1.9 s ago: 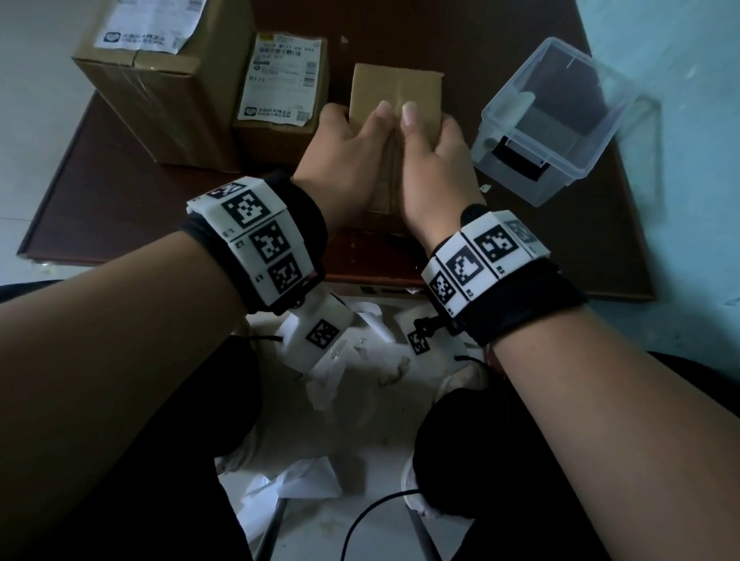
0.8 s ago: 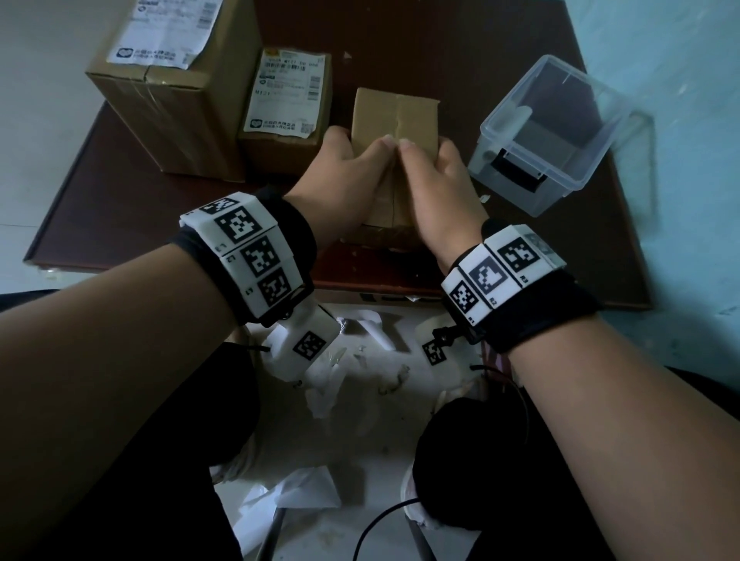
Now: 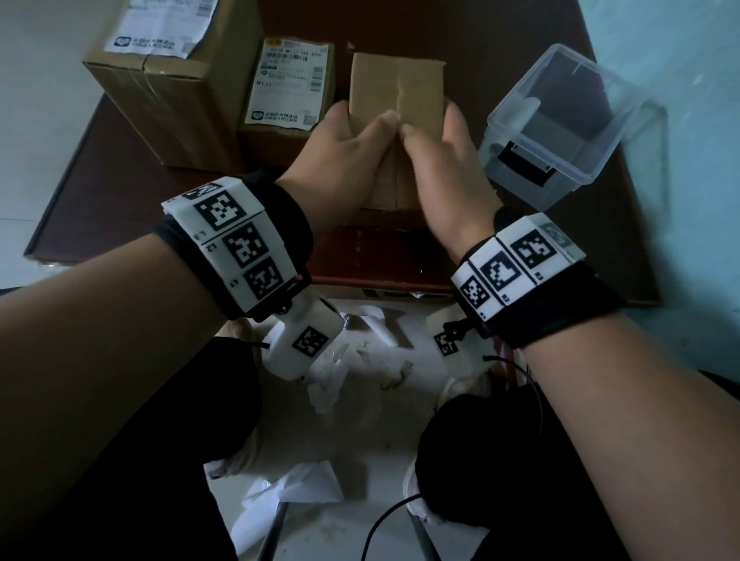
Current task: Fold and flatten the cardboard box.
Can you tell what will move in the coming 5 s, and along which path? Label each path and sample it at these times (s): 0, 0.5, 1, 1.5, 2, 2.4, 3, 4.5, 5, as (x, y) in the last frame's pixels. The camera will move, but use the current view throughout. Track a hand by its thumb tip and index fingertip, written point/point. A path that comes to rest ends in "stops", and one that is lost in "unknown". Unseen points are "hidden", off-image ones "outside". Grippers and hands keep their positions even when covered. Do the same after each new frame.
left hand: (389, 107)/(380, 114) (388, 98)/(381, 127) (394, 106)/(368, 91) (388, 106)/(387, 91) (402, 117)/(366, 60) (392, 100)/(388, 83) (389, 95)/(385, 84) (388, 115)/(386, 105) (390, 96)/(391, 104)
right hand: (413, 126)/(419, 104) (408, 109)/(420, 96) (406, 125)/(407, 103) (399, 122)/(412, 90) (412, 118)/(458, 67) (411, 100)/(446, 62) (406, 103)/(435, 65) (408, 123)/(416, 88) (407, 91)/(442, 75)

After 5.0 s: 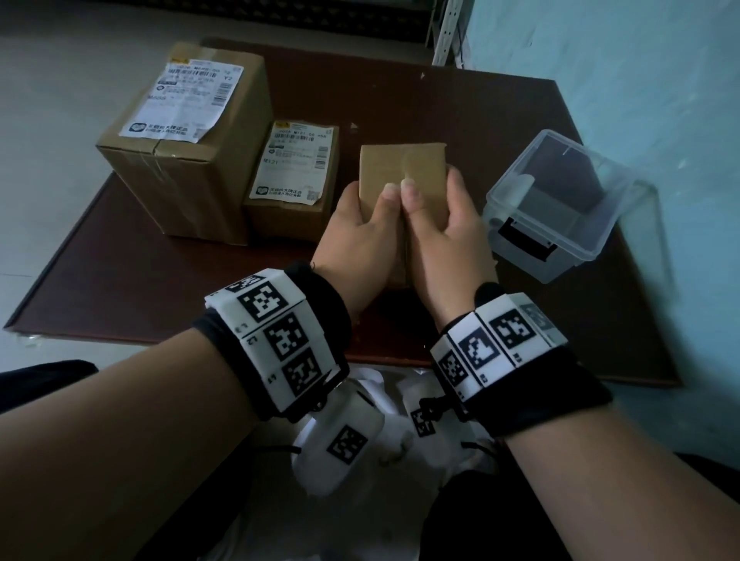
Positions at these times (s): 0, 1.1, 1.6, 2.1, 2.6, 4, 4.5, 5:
small plain cardboard box: (402, 217) (402, 202) (395, 233) (404, 195) (399, 212) (398, 226) (391, 228) (406, 214)
left hand: (392, 178)/(393, 183) (402, 185)/(370, 151) (404, 193)/(396, 250) (402, 180)/(361, 126) (400, 169)/(391, 195) (401, 190)/(379, 201) (389, 189)/(370, 202) (405, 208)/(382, 175)
right hand: (409, 174)/(440, 157) (414, 181)/(419, 174) (407, 197)/(424, 181) (415, 182)/(425, 151) (408, 174)/(413, 161) (415, 179)/(422, 188) (405, 187)/(405, 186) (418, 181)/(432, 170)

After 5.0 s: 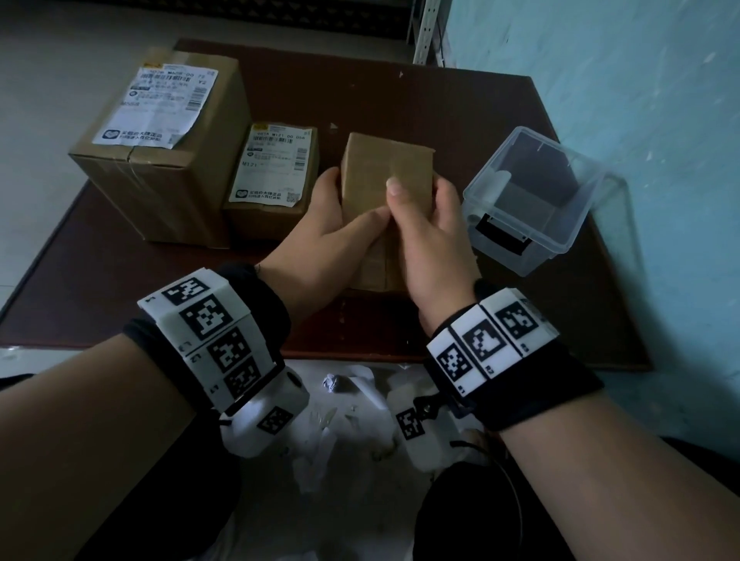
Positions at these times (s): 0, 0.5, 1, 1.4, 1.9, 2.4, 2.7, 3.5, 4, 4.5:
small plain cardboard box: (385, 214) (351, 221) (356, 208) (350, 208) (349, 208) (358, 223) (365, 240) (375, 225) (379, 240) (379, 222)
left hand: (382, 208)/(360, 176) (348, 168)/(341, 192) (355, 169)/(360, 192) (347, 153)/(365, 182) (370, 161)/(368, 180) (356, 138)/(346, 181) (367, 172)/(351, 218) (376, 178)/(358, 207) (383, 201)/(361, 212) (371, 187)/(380, 185)
right hand: (395, 181)/(409, 169) (339, 221)/(375, 164) (338, 224)/(373, 160) (348, 222)/(375, 156) (338, 218)/(377, 155) (389, 195)/(387, 198) (374, 190)/(383, 201) (389, 192)/(390, 179) (393, 194)/(393, 191) (378, 205)/(387, 177)

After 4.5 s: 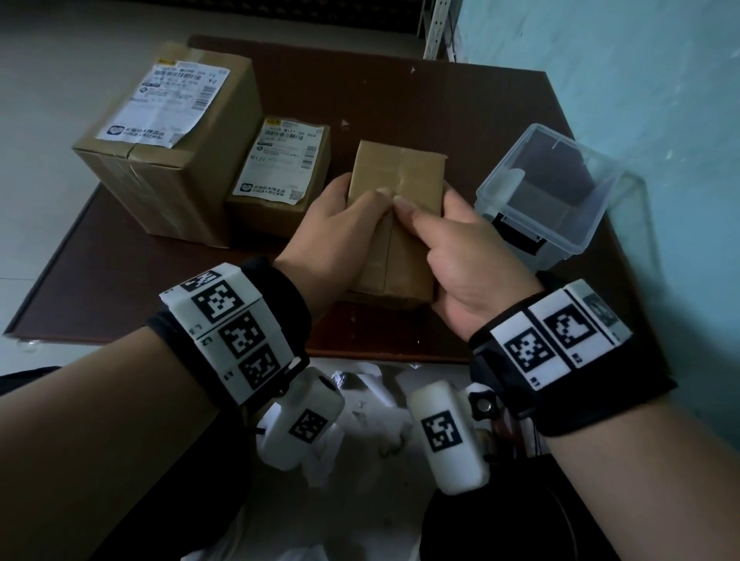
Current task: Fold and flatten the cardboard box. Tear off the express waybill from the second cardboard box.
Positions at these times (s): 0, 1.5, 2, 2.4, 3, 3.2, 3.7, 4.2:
left hand: (385, 186)/(395, 184) (387, 207)/(384, 219) (389, 216)/(380, 228) (390, 218)/(380, 202) (375, 193)/(369, 164) (357, 190)/(352, 160) (296, 184)/(273, 139) (272, 174)/(249, 130)
right hand: (392, 204)/(401, 176) (398, 216)/(422, 175) (395, 218)/(409, 183) (396, 216)/(410, 182) (385, 203)/(396, 162) (369, 196)/(375, 153) (318, 192)/(319, 156) (295, 184)/(292, 161)

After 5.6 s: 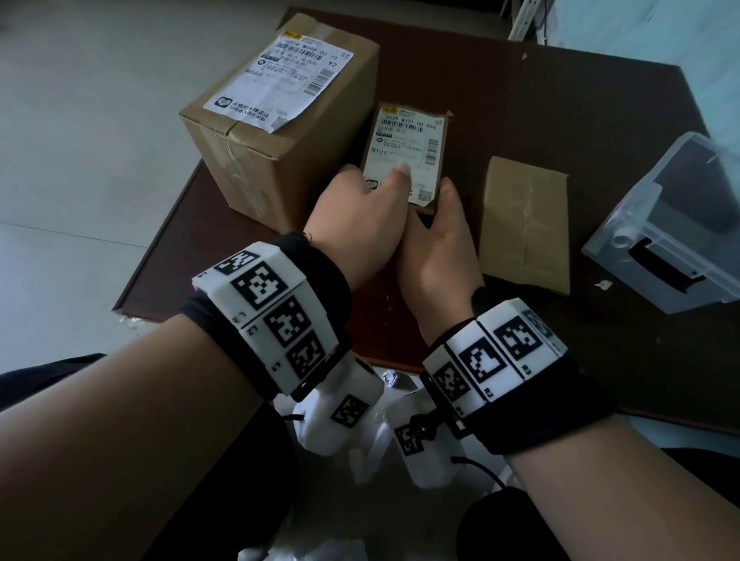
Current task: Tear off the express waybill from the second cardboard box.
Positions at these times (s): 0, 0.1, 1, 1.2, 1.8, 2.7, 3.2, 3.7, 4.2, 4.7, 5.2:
small cardboard box with waybill: (405, 164) (405, 164) (417, 140) (437, 134) (513, 106) (690, 157) (641, 160) (619, 153) (616, 157) (602, 141) (606, 152)
left hand: (400, 162)/(394, 171) (402, 169)/(396, 174) (408, 169)/(399, 171) (430, 165)/(417, 163) (536, 162)/(473, 137) (678, 212)/(606, 265) (630, 205)/(666, 207) (604, 191)/(562, 225) (583, 197)/(540, 234) (601, 175)/(568, 173) (584, 184)/(568, 176)
right hand: (397, 194)/(434, 170) (399, 194)/(430, 168) (397, 198)/(453, 158) (417, 201)/(470, 154) (496, 243)/(540, 144) (703, 179)/(670, 141) (663, 160)/(649, 134) (651, 154)/(637, 131) (642, 155)/(639, 130) (638, 158)/(591, 149) (648, 159)/(596, 157)

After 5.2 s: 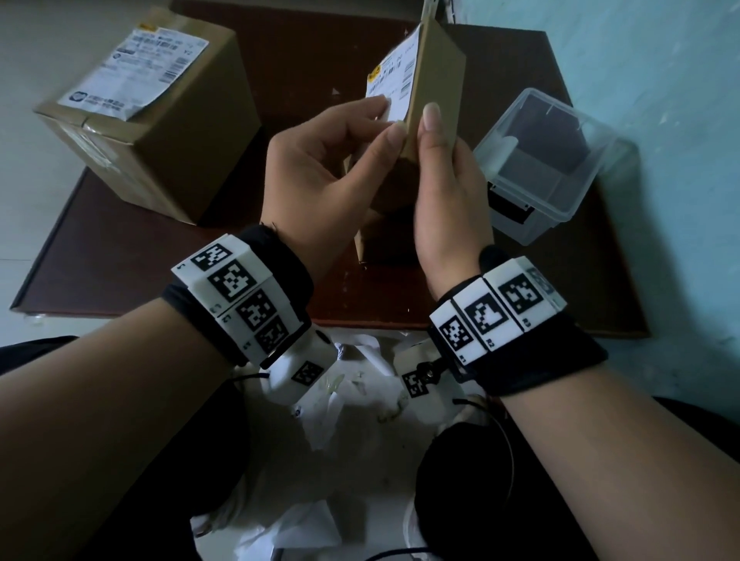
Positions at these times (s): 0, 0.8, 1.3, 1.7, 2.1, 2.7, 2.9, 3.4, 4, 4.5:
left hand: (387, 133)/(385, 130) (398, 134)/(390, 127) (387, 117)/(385, 131) (379, 117)/(373, 140) (383, 115)/(369, 146) (379, 112)/(368, 144) (378, 110)/(367, 141) (382, 112)/(366, 143) (380, 107)/(364, 138) (377, 107)/(362, 140)
right hand: (435, 108)/(420, 113) (444, 99)/(419, 115) (398, 109)/(406, 123) (388, 112)/(405, 129) stops

